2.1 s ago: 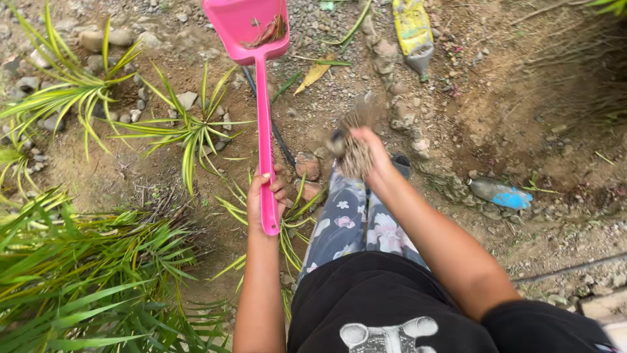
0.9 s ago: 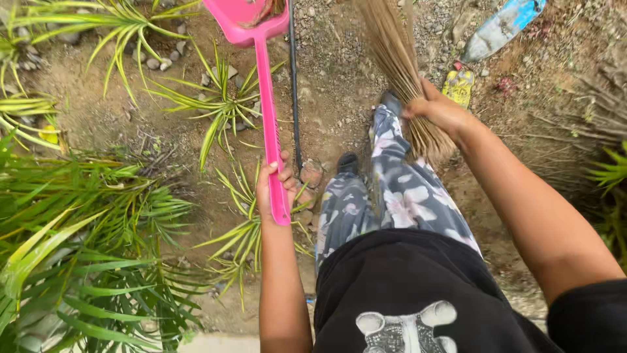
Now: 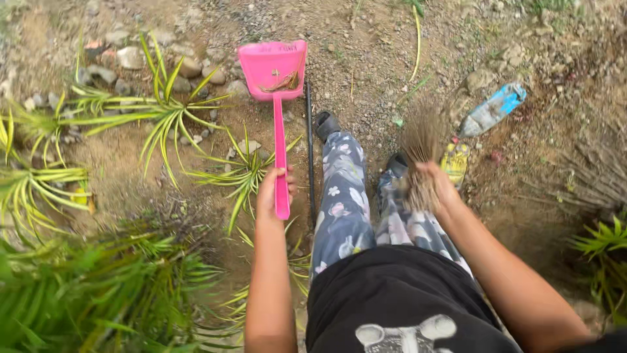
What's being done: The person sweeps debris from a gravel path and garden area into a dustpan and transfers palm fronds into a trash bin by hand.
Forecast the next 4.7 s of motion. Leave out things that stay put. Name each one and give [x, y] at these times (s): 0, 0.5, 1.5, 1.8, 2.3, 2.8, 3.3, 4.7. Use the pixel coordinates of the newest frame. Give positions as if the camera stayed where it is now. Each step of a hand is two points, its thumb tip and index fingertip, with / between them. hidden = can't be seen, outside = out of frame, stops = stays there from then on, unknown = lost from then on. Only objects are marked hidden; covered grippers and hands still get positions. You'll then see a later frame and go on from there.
pink long-handled dustpan: [277, 100] [304, 50] [298, 38] [307, 19] [314, 2] [319, 33] [319, 48] [353, 126]
brown stick broom: [424, 152] [450, 85] [450, 48] outside outside outside outside outside
yellow fallen leaf: hidden hidden hidden outside outside [318, 3] [325, 34] [370, 110]
left hand: [282, 171]/[285, 166] [287, 72]/[292, 78] [291, 51]/[297, 52] [299, 40]/[304, 42] [309, 30]/[318, 36] [317, 49]/[322, 48] [322, 67]/[321, 61] [379, 118]/[378, 119]
right hand: [420, 169]/[413, 175] [425, 130]/[436, 116] [479, 92]/[482, 58] [458, 14]/[460, 8] outside outside outside outside

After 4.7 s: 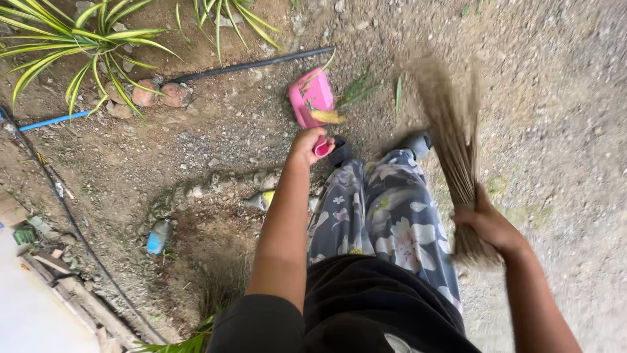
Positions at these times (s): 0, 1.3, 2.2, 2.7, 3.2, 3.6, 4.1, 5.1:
pink long-handled dustpan: [312, 106] [299, 126] [308, 120] [476, 55] outside outside outside outside
brown stick broom: [456, 157] [371, 140] [363, 163] [503, 170] outside outside outside outside
yellow fallen leaf: [328, 117] [311, 134] [317, 128] [516, 85] hidden hidden hidden hidden
left hand: [325, 130]/[323, 128] [301, 149]/[304, 150] [305, 156]/[306, 156] [510, 157]/[505, 150] outside outside outside outside
right hand: [453, 213]/[472, 181] [355, 199]/[378, 162] [376, 230]/[378, 183] [535, 293]/[573, 246] outside outside outside outside

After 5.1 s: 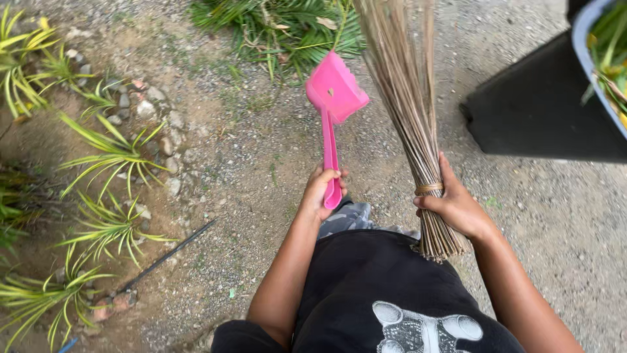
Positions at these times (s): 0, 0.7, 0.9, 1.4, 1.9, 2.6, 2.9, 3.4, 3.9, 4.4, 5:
pink long-handled dustpan: [331, 106] [259, 170] [252, 180] [233, 152] [206, 151] [196, 126] stops
brown stick broom: [411, 118] [244, 140] [257, 111] [266, 74] [218, 106] [204, 89] [199, 65] stops
bundle of green, striped and red leaves: [279, 29] [279, 29] [279, 29] [279, 29] [279, 29] [279, 29] [279, 29] [279, 29] outside outside outside
left hand: [336, 172]/[337, 166] [246, 159]/[249, 159] [235, 163]/[240, 167] [186, 141]/[196, 145] [130, 136]/[141, 142] [106, 98]/[117, 98] [145, 114]/[151, 113] outside [239, 11]/[242, 28] [243, 2]/[253, 10] [252, 15]/[256, 10]
right hand: [419, 201]/[443, 154] [245, 123]/[251, 119] [231, 78]/[242, 91] [210, 49]/[217, 61] [168, 108]/[179, 98] [202, 98]/[213, 92] [243, 66]/[253, 68] [319, 34]/[320, 42] [349, 42]/[359, 46] outside outside

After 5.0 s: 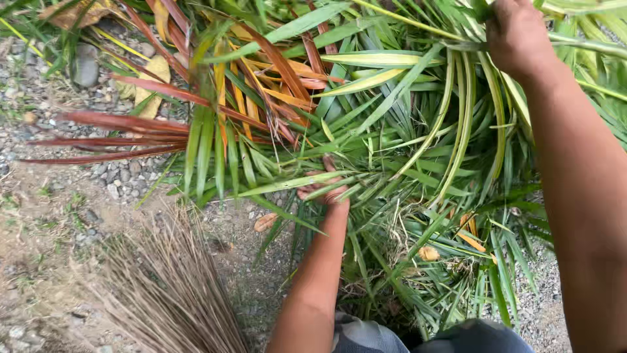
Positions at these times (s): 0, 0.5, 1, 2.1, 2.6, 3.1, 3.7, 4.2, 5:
bundle of green, striped and red leaves: [382, 123] [364, 131] [377, 173] [420, 178] hidden hidden hidden hidden outside
left hand: [302, 182]/[309, 164] [298, 191]/[304, 186] [307, 209]/[303, 198] [392, 233]/[390, 221] outside unknown
right hand: [501, 22]/[498, 20] [420, 46]/[442, 34] [416, 151]/[428, 140] [496, 257]/[459, 208] unknown

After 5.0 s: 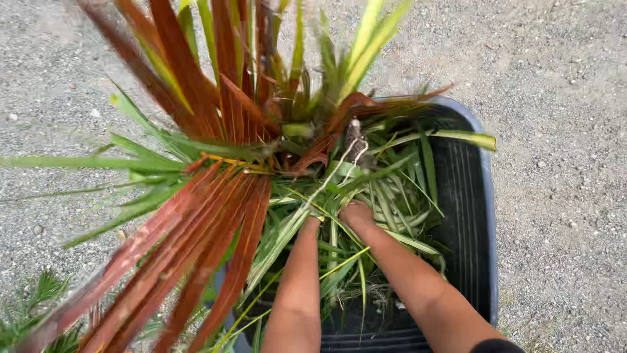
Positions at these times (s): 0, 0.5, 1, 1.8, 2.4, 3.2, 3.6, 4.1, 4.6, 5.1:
bundle of green, striped and red leaves: [304, 176] [321, 185] [340, 207] [319, 218] [360, 184] hidden hidden hidden hidden hidden
bundle of green and yellow palm fronds: [34, 319] [34, 319] [34, 319] [34, 319] [34, 319] [34, 319] [34, 319] [209, 285] [173, 289] outside
left hand: [327, 183]/[325, 185] [326, 195]/[324, 196] [340, 270]/[333, 261] [250, 317]/[240, 303] outside outside [262, 325]/[243, 330] [219, 297]/[213, 300] [191, 300]/[191, 292] outside
right hand: [337, 210]/[341, 204] [346, 206]/[346, 205] [385, 229]/[388, 218] [362, 284]/[363, 248] [384, 267]/[380, 227] outside [282, 282]/[276, 268] [215, 253]/[223, 244] [174, 289]/[174, 289] outside

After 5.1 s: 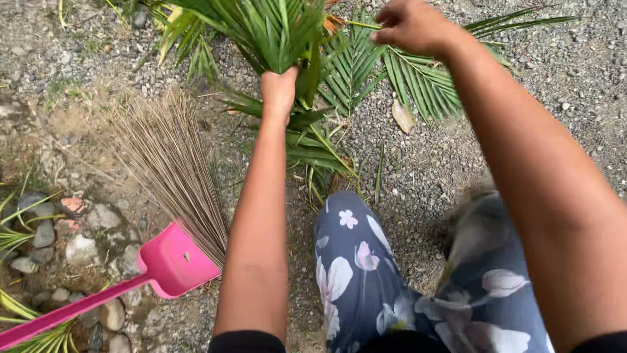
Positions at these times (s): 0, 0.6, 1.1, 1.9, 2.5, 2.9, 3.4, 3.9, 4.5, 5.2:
bundle of green and yellow palm fronds: [274, 49] [343, 29] outside outside outside outside outside outside hidden hidden
left hand: [299, 64]/[300, 62] [359, 94]/[345, 85] [343, 10]/[336, 3] outside outside/[192, 9] outside/[197, 14] outside outside unknown
right hand: [375, 35]/[381, 19] [395, 67]/[400, 27] [400, 80]/[404, 59] outside outside outside outside outside unknown

